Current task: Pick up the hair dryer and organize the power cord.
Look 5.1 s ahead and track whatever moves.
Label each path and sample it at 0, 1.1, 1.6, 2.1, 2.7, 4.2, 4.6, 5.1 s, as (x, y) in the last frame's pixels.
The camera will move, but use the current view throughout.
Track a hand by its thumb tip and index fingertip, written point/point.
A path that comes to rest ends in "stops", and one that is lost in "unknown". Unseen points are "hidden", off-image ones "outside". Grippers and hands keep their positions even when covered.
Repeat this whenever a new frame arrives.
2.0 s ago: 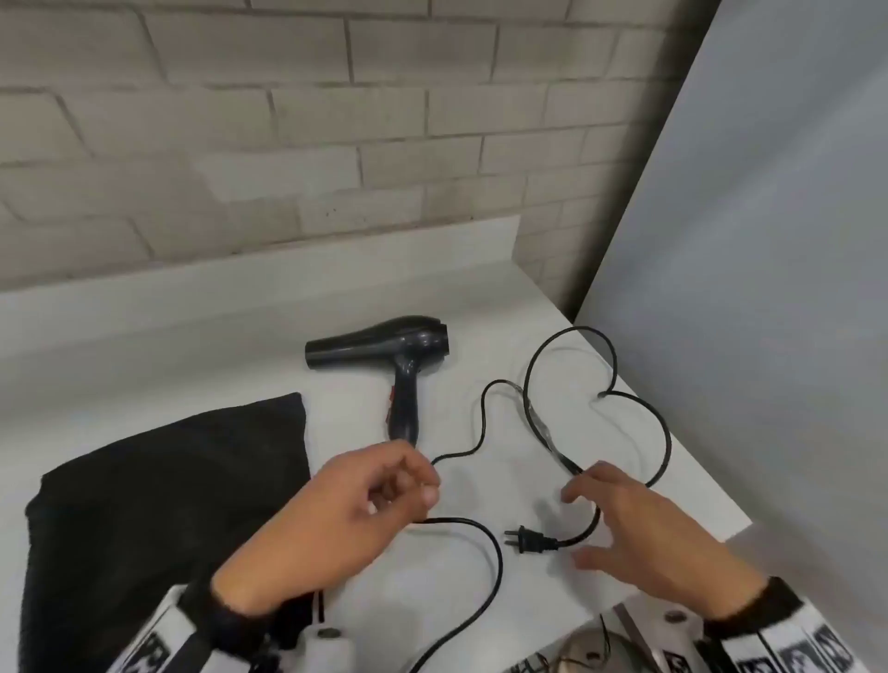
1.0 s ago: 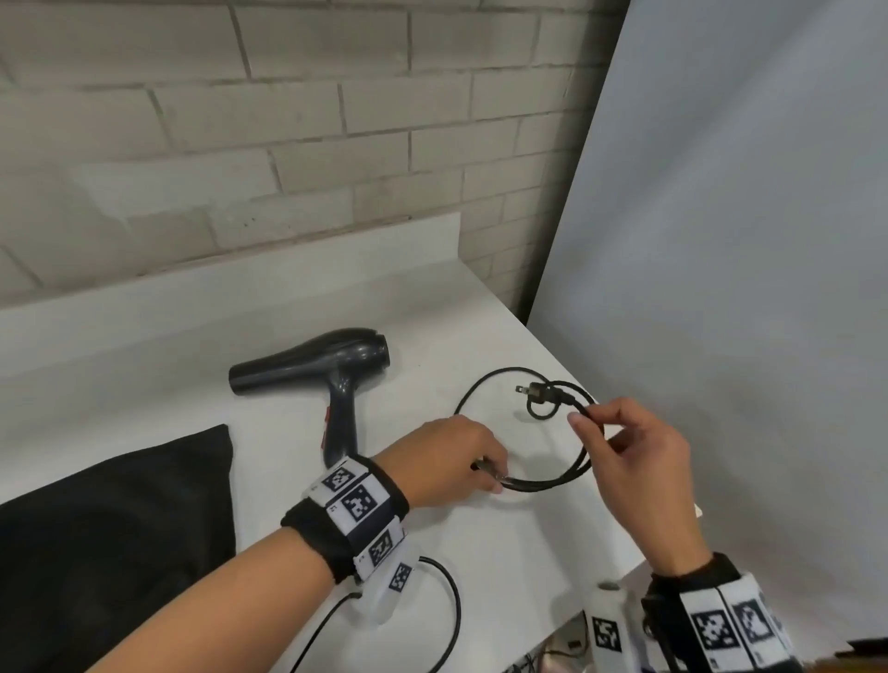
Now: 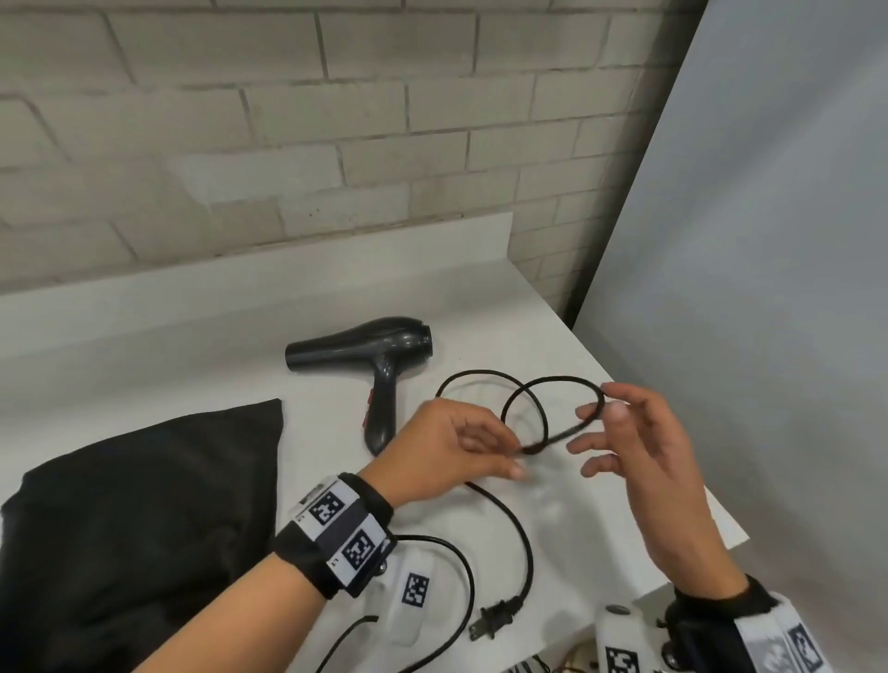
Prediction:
black hair dryer: (384, 347) (384, 347) (384, 347) (384, 347) (384, 347) (388, 370) (338, 463) (260, 529)
black power cord: (538, 441) (484, 418) (445, 450) (454, 385) (452, 468) (418, 418) (396, 326) (319, 363)
left hand: (521, 475)/(517, 447) (446, 393)/(457, 417) (391, 396)/(388, 415) (231, 386)/(250, 400) (446, 539)/(460, 514) (324, 352)/(339, 356) (286, 258)/(298, 268) (155, 310)/(197, 338)
right hand: (606, 404)/(602, 387) (454, 453)/(483, 421) (512, 395)/(488, 403) (657, 372)/(633, 372) (432, 499)/(403, 441) (384, 475)/(412, 412) (354, 430)/(366, 381) (403, 359)/(387, 291)

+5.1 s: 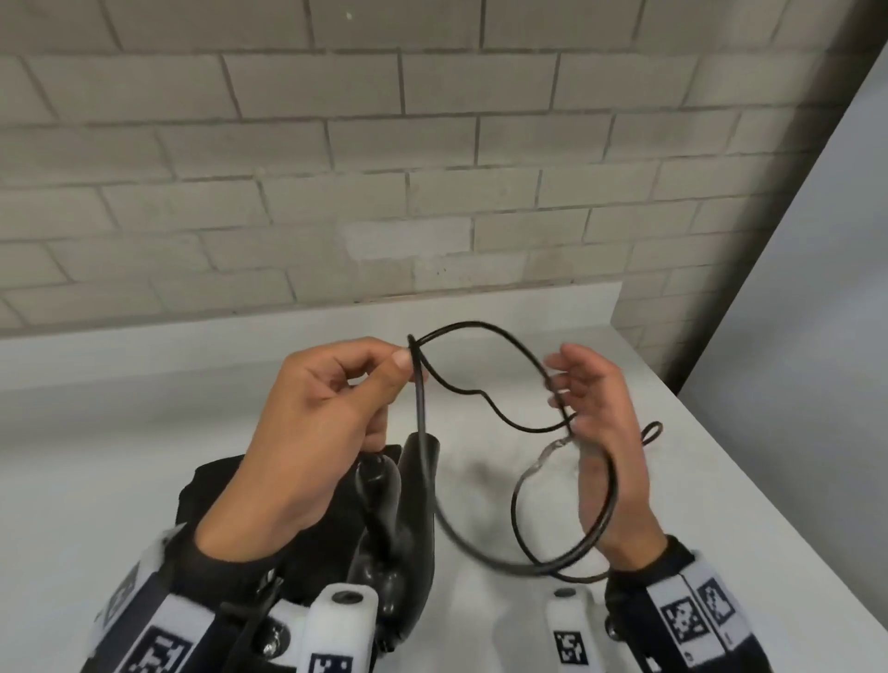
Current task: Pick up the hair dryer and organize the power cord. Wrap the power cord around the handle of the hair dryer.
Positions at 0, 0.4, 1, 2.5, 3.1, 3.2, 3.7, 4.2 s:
black hair dryer: (394, 562) (380, 585) (370, 601) (377, 597) (398, 608) (398, 608) (402, 616) (404, 612)
black power cord: (506, 416) (447, 429) (513, 537) (473, 497) (427, 540) (420, 539) (452, 466) (444, 390)
left hand: (408, 360)/(422, 384) (386, 410)/(386, 422) (272, 379)/(301, 407) (221, 372)/(259, 381) (325, 373)/(370, 391) (346, 374)/(395, 398) (378, 383)/(454, 424) (406, 409)/(439, 454)
right hand: (567, 421)/(554, 357) (449, 436)/(431, 429) (610, 442)/(606, 458) (490, 533)/(490, 549) (456, 557)/(488, 581) (446, 544)/(472, 554) (423, 400)/(421, 412) (454, 363)/(472, 375)

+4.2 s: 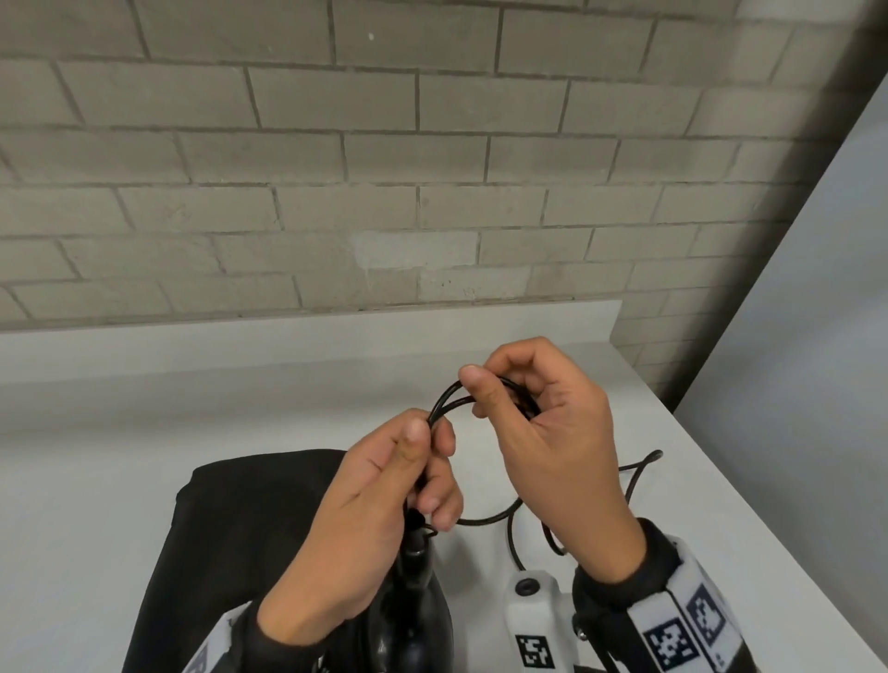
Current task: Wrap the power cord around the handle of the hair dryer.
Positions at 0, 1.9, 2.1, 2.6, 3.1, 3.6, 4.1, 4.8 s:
black hair dryer: (409, 617) (399, 575) (406, 576) (420, 603) stops
black power cord: (458, 400) (452, 449) (439, 462) (413, 419) (462, 453) (468, 416) (470, 437) (461, 409)
left hand: (421, 417)/(450, 462) (303, 393)/(343, 392) (329, 392)/(367, 397) (389, 412)/(419, 432) (422, 424)/(453, 454) (415, 419)/(429, 473) (377, 375)/(391, 463) (416, 388)/(433, 476)
right hand: (469, 374)/(485, 387) (542, 551)/(566, 576) (530, 587)/(568, 616) (454, 564)/(470, 580) (456, 426)/(467, 437) (441, 442)/(461, 400) (461, 467)/(452, 420) (477, 406)/(470, 420)

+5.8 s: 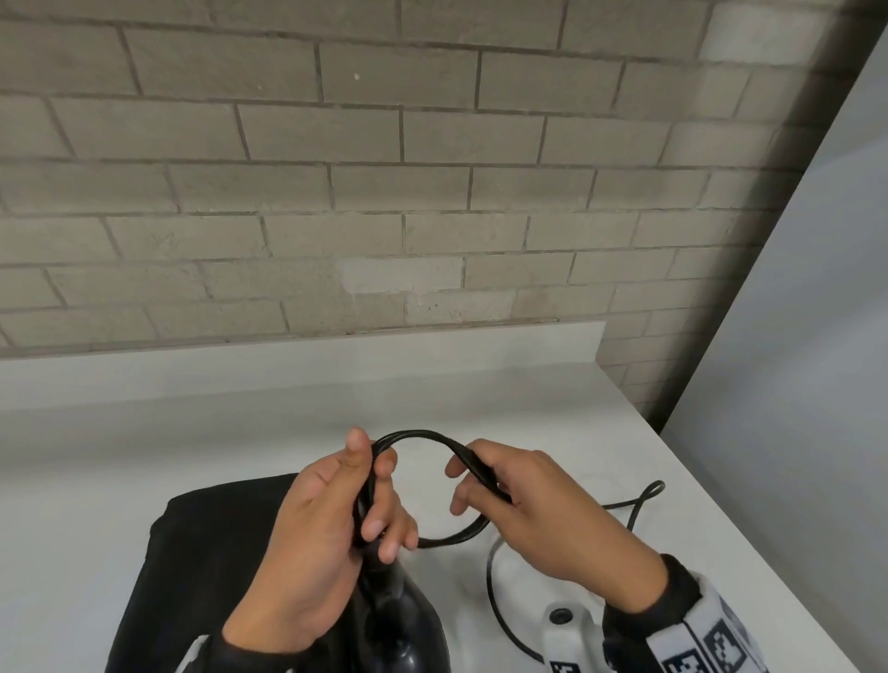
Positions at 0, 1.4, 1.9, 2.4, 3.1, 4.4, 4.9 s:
black hair dryer: (395, 624) (398, 620) (403, 621) (403, 626) (409, 625) (415, 616) (419, 609)
black power cord: (451, 451) (405, 448) (390, 429) (401, 440) (448, 476) (485, 468) (491, 468)
left hand: (362, 423)/(395, 489) (350, 442)/(377, 457) (386, 437)/(406, 472) (403, 449)/(406, 492) (437, 462)/(441, 512) (467, 480)/(428, 519) (438, 456)/(436, 500)
right hand: (459, 484)/(448, 480) (465, 534)/(495, 569) (425, 541)/(471, 564) (431, 598)/(464, 565) (457, 479)/(456, 412) (509, 439)/(503, 422) (463, 484)/(459, 450)

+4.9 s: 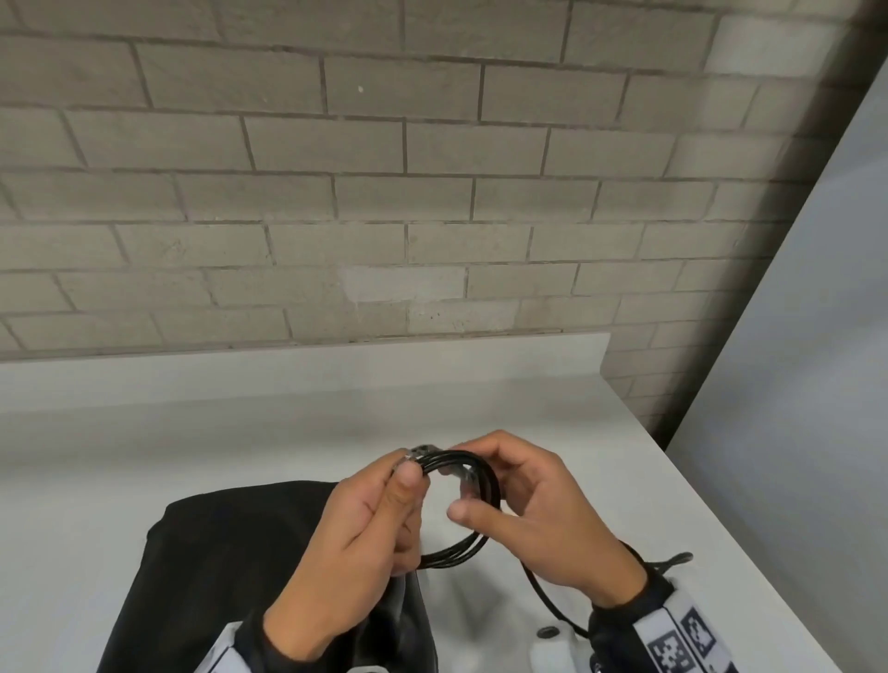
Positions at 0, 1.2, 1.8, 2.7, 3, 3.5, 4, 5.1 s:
black hair dryer: (397, 631) (391, 644) (388, 644) (399, 638) (400, 634) (392, 626) (387, 628) (388, 614)
black power cord: (479, 486) (446, 457) (443, 458) (460, 459) (468, 457) (442, 459) stops
left hand: (422, 474)/(421, 517) (413, 448)/(425, 467) (417, 450)/(429, 443) (421, 441)/(436, 438) (409, 432)/(425, 433) (385, 430)/(400, 428) (382, 424)/(397, 427) (380, 421)/(395, 428)
right hand: (452, 500)/(449, 466) (433, 505)/(441, 519) (448, 479)/(456, 501) (420, 568)/(425, 521) (467, 548)/(464, 537) (471, 653)/(490, 566) (422, 545)/(425, 504) (395, 558)/(396, 559)

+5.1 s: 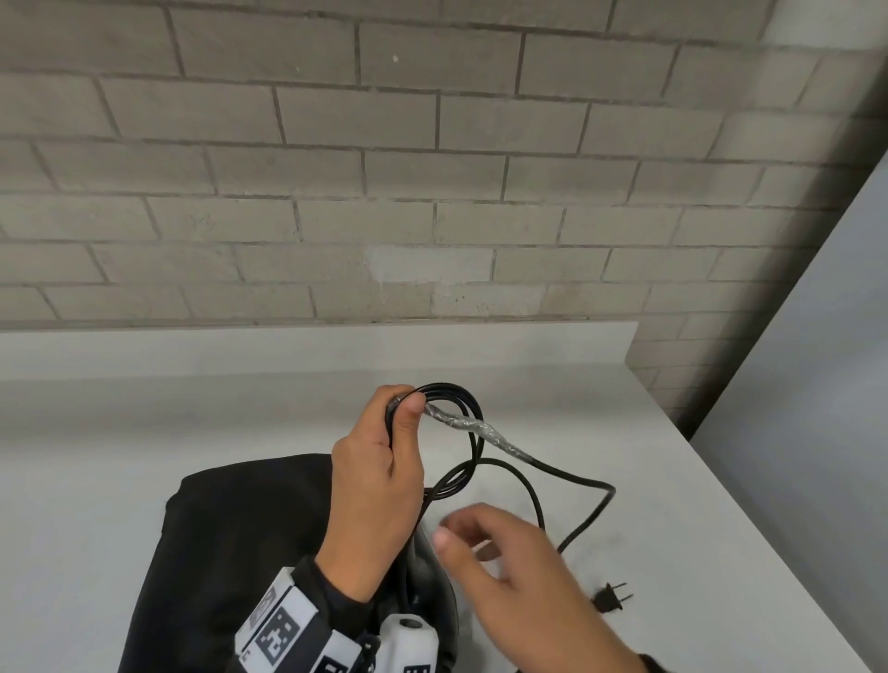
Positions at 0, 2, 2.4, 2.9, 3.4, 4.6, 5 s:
black hair dryer: (423, 590) (409, 579) (405, 579) (409, 579) (410, 582) (414, 601) (405, 588)
black power cord: (472, 437) (457, 431) (445, 429) (451, 432) (440, 437) (452, 435) (449, 428)
left hand: (416, 399)/(429, 407) (400, 397)/(415, 400) (390, 395)/(406, 398) (400, 400)/(413, 412) (398, 401)/(412, 422) (446, 447)/(452, 467) (410, 434)/(422, 462)
right hand: (428, 535)/(428, 537) (496, 600)/(492, 572) (494, 506)/(473, 530) (543, 604)/(546, 580) (443, 481)/(440, 447) (438, 395)/(439, 385) (436, 456)/(432, 426)

